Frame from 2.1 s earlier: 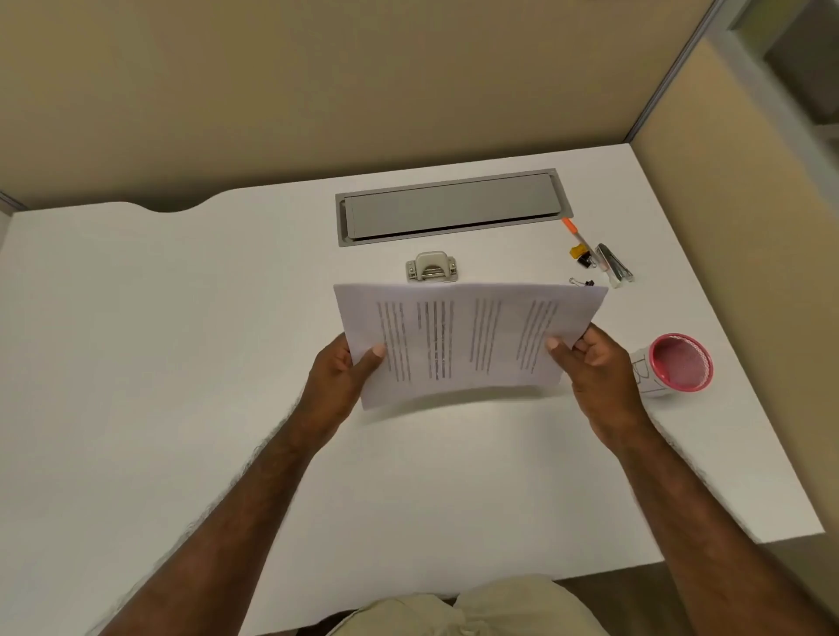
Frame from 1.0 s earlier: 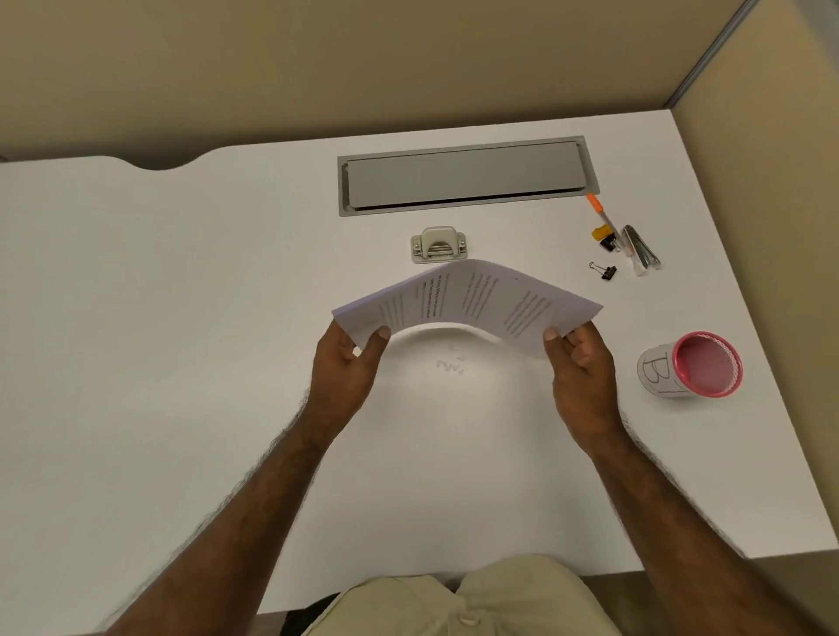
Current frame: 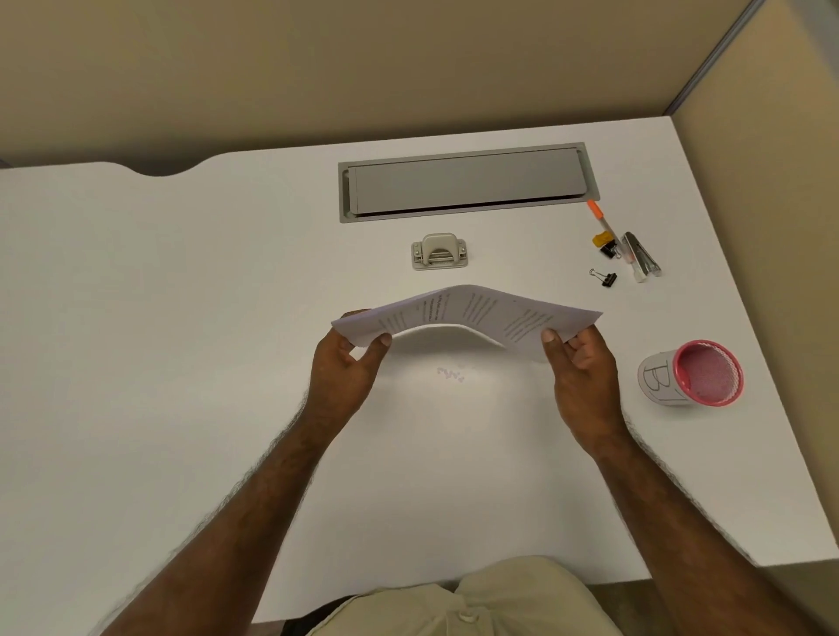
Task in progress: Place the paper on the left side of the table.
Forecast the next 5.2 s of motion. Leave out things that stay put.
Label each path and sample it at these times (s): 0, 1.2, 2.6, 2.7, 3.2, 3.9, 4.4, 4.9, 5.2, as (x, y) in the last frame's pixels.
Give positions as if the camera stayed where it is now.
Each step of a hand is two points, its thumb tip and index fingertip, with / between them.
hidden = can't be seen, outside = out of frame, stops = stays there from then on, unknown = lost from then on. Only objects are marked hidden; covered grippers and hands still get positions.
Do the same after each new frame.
printed white paper sheets: (461, 309) (409, 307) (401, 293) (405, 297) (407, 294) (378, 333) (335, 383) (284, 393) (259, 388)
left hand: (385, 335)/(375, 316) (354, 369)/(347, 345) (319, 325)/(326, 315) (325, 329)/(332, 318) (326, 321)/(335, 310) (285, 342)/(292, 327) (247, 400)/(249, 387) (209, 430)/(205, 407) (188, 423)/(186, 412)
right hand: (548, 333)/(552, 319) (481, 351)/(472, 339) (467, 323)/(459, 301) (463, 326)/(459, 304) (472, 315)/(465, 293) (443, 325)/(439, 302) (392, 359)/(388, 342) (337, 368)/(335, 351) (307, 367)/(308, 351)

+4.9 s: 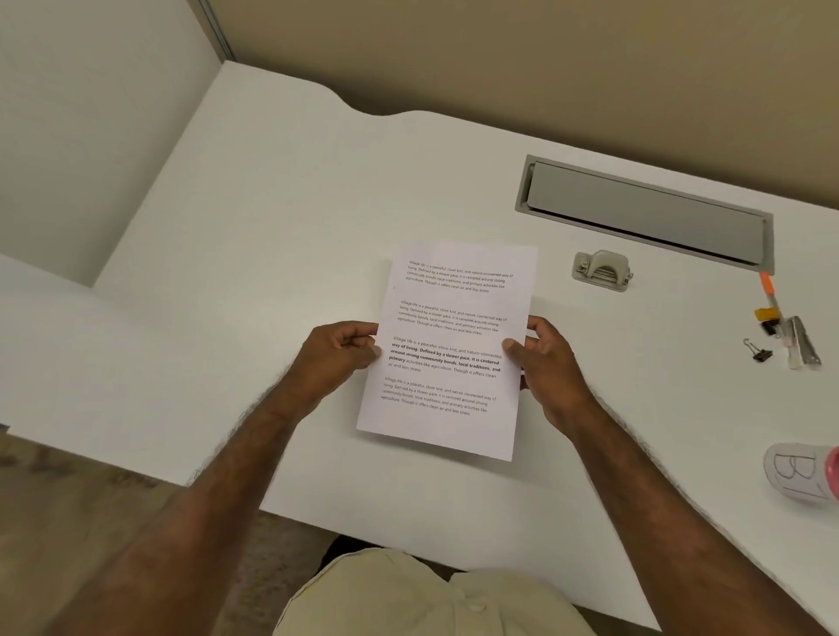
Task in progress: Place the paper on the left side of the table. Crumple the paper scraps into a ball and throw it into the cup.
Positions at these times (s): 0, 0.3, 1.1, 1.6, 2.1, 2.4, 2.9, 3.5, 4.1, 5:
printed white paper sheets: (450, 346) (422, 333) (387, 318) stops
left hand: (376, 354)/(383, 332) (352, 341)/(353, 330) (325, 323)/(326, 320) (322, 325)/(323, 320) (319, 323)/(319, 320) (313, 321)/(313, 324) (337, 318)/(332, 312) (482, 356)/(480, 345) (560, 369)/(540, 321) (550, 364)/(539, 321)
right hand: (508, 342)/(508, 326) (477, 331)/(479, 317) (432, 318)/(436, 306) (432, 316)/(431, 322) (435, 316)/(438, 319) (443, 320)/(450, 326) (459, 342)/(466, 335) (565, 385)/(569, 369) (655, 371)/(699, 354) (569, 407)/(587, 359)

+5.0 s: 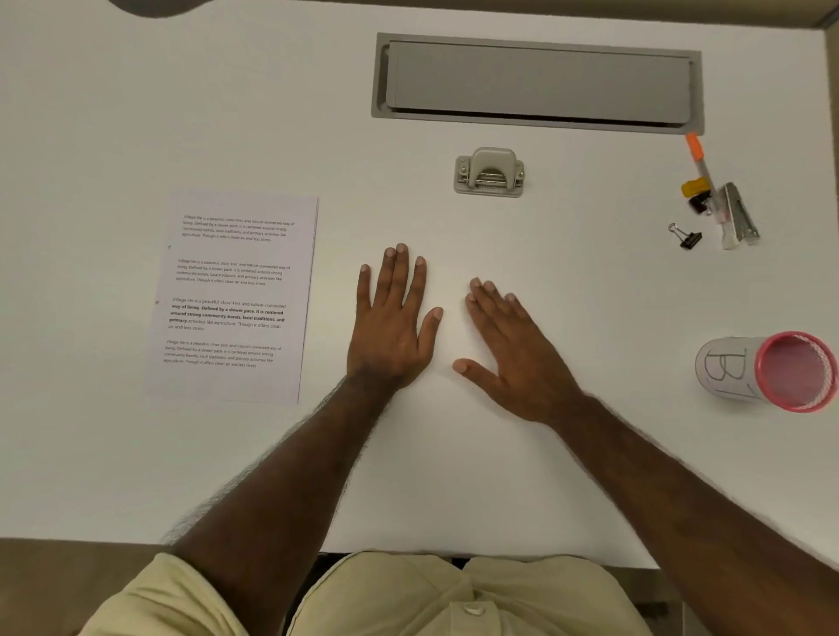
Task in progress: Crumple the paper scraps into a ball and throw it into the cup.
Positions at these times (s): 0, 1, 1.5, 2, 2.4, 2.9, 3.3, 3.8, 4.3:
bunch of tiny paper scraps: hidden (477, 300) (473, 313) (470, 325) hidden hidden hidden (439, 333) (489, 326)
right hand: (460, 354)/(476, 292) (470, 308)/(509, 250) (462, 360)/(482, 297) (451, 340)/(506, 300) (447, 342)/(484, 295) (468, 336)/(470, 299) (461, 354)/(454, 310) (467, 364)/(451, 333) (497, 326)/(514, 295)

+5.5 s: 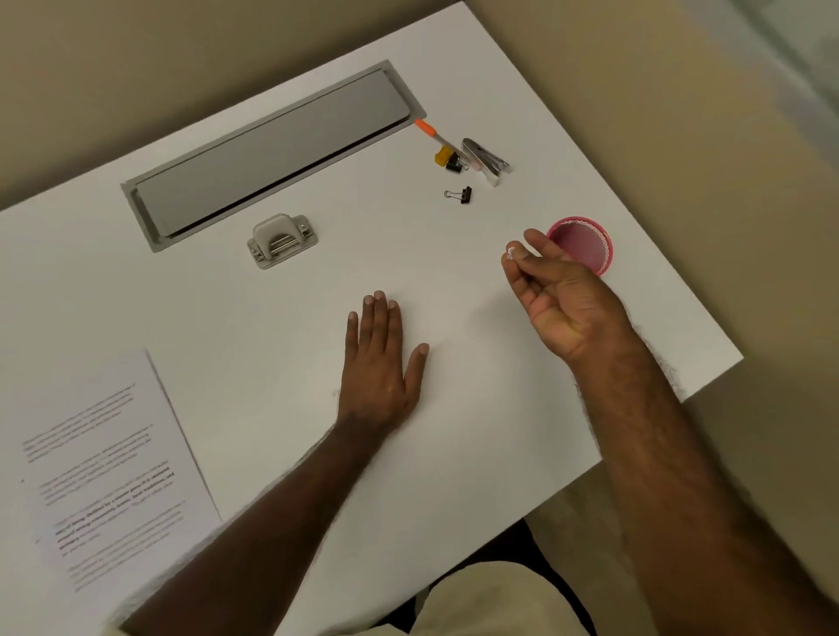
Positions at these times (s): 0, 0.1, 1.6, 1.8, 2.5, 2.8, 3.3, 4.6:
bunch of tiny paper scraps: (511, 252) (532, 244) (565, 268) stops
left hand: (415, 344)/(385, 302) (441, 340)/(407, 295) (468, 341)/(434, 294) (470, 341)/(434, 294) (471, 341)/(435, 295) (471, 342)/(435, 295) (465, 345)/(428, 298) (334, 411)/(275, 363)
right hand: (515, 258)/(522, 238) (536, 250)/(546, 232) (594, 230)/(596, 211) (606, 241)/(587, 219) (611, 235)/(616, 199) (598, 234)/(622, 196) (562, 242)/(568, 222) (338, 391)/(318, 363)

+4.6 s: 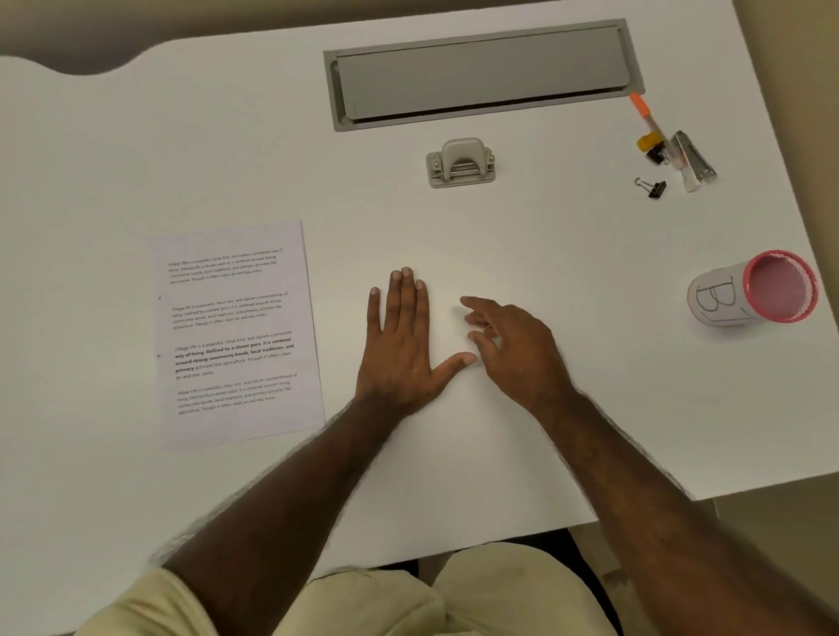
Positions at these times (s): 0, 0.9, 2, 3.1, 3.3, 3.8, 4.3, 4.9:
small pinch of paper scraps: hidden (442, 337) (651, 273) (796, 283) hidden hidden hidden hidden
left hand: (469, 349)/(420, 282) (469, 369)/(428, 289) (465, 364)/(428, 287) stops
right hand: (475, 332)/(466, 298) (461, 368)/(451, 331) (653, 279)/(690, 278) (821, 281)/(832, 274) (819, 284)/(822, 269) (821, 285)/(819, 268) (838, 278)/(830, 268) (719, 275)/(720, 269)

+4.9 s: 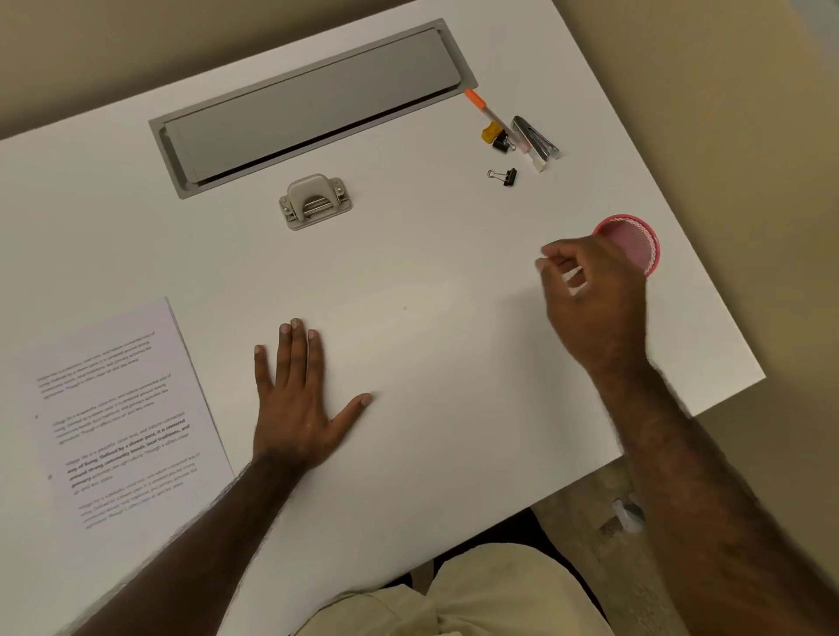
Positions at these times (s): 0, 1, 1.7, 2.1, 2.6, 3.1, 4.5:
right hand: (551, 261)/(551, 255) (409, 307)/(411, 315) (432, 289)/(438, 291) (470, 272)/(460, 276) (407, 309)/(408, 313) (420, 320)/(415, 308) (426, 323)/(417, 312)

